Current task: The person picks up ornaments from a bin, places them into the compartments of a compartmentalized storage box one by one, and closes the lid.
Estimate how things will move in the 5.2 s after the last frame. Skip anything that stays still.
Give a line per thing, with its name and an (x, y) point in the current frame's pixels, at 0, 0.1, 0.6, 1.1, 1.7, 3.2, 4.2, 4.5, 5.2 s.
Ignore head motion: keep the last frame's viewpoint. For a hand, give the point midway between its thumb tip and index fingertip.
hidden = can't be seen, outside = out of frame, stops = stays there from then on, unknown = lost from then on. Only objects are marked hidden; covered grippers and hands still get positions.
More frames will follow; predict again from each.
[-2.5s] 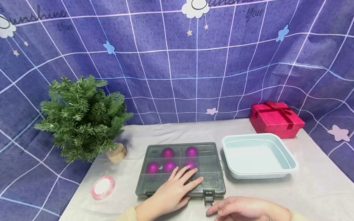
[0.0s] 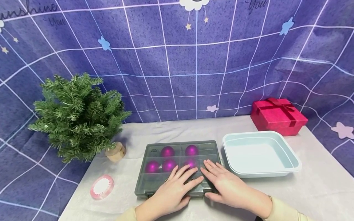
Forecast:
right hand: (199, 182) (199, 181) (200, 181) (200, 181) (188, 186) (154, 205) (144, 186) (144, 184) (148, 187)

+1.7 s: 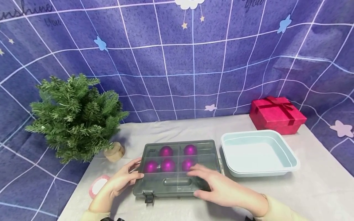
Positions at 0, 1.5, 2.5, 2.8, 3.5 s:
right hand: (186, 185) (152, 205) (142, 186) (142, 184) (146, 187)

